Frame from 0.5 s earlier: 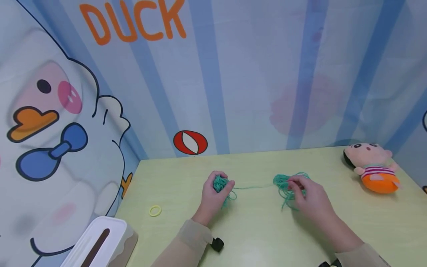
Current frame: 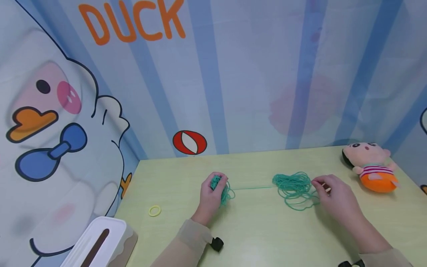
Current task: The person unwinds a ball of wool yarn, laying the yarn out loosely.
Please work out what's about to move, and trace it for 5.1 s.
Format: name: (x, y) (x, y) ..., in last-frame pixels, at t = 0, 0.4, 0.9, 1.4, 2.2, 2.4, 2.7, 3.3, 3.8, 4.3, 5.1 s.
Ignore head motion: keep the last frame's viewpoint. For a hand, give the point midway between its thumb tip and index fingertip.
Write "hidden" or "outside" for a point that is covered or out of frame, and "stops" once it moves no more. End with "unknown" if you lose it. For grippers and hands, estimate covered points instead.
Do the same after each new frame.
right hand: (304, 179) (307, 186) (271, 182) (240, 193) (282, 179) (293, 178) (298, 179) (302, 187) (247, 192) (257, 189) (305, 180)

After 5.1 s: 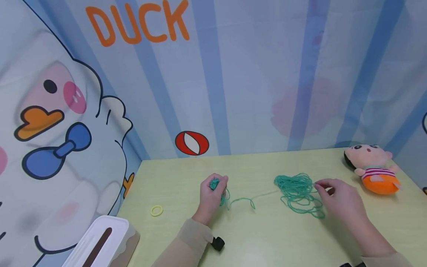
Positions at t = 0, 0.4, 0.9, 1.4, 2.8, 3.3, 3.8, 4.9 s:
ball of green wool yarn: (216, 184) (216, 184) (217, 184) (216, 184) (227, 185) (226, 185) (227, 185) (222, 184)
left hand: (225, 177) (225, 177) (225, 177) (225, 177) (229, 175) (234, 178) (229, 174) (231, 176)
right hand: (306, 181) (302, 188) (256, 200) (262, 198) (271, 181) (246, 182) (266, 175) (305, 188)

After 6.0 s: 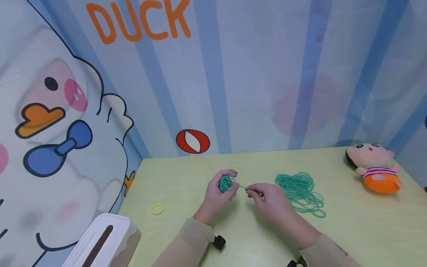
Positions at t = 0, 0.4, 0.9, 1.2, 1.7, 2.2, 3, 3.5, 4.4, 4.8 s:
left hand: (235, 176) (236, 179) (231, 175) (228, 173) (228, 172) (232, 171) (231, 176) (226, 170) (229, 172) (231, 176)
right hand: (244, 186) (267, 179) (295, 177) (305, 184) (304, 187) (243, 181) (277, 177) (305, 182) (259, 181) (237, 185)

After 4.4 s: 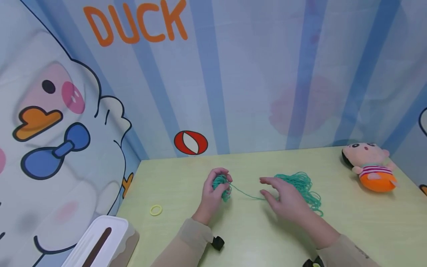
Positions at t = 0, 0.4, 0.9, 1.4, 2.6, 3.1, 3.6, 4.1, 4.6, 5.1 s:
left hand: (227, 173) (229, 177) (229, 173) (226, 172) (236, 178) (232, 182) (232, 178) (228, 177) (228, 172) (225, 170)
right hand: (257, 181) (235, 185) (265, 175) (293, 180) (248, 183) (244, 187) (258, 185) (272, 184) (291, 183) (304, 190)

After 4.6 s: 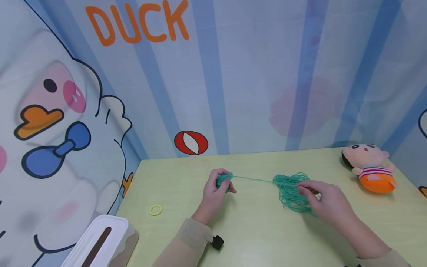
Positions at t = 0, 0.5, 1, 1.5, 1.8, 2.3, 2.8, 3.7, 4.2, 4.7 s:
left hand: (228, 173) (226, 171) (230, 176) (237, 178) (234, 180) (229, 173) (230, 175) (226, 173) (235, 176) (235, 178)
right hand: (291, 184) (304, 191) (301, 191) (243, 183) (239, 189) (254, 189) (281, 187) (305, 194) (258, 184) (244, 187)

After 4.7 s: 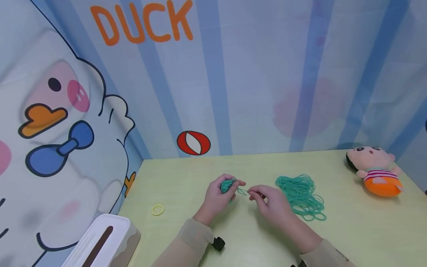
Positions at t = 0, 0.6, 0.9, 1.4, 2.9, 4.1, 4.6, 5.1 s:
ball of green wool yarn: (228, 186) (223, 186) (219, 183) (214, 184) (224, 182) (221, 185) (225, 186) (227, 187)
left hand: (238, 179) (231, 178) (228, 177) (224, 177) (233, 177) (231, 178) (231, 179) (231, 173)
right hand: (246, 188) (272, 183) (288, 184) (301, 192) (252, 189) (311, 192) (290, 188) (239, 182)

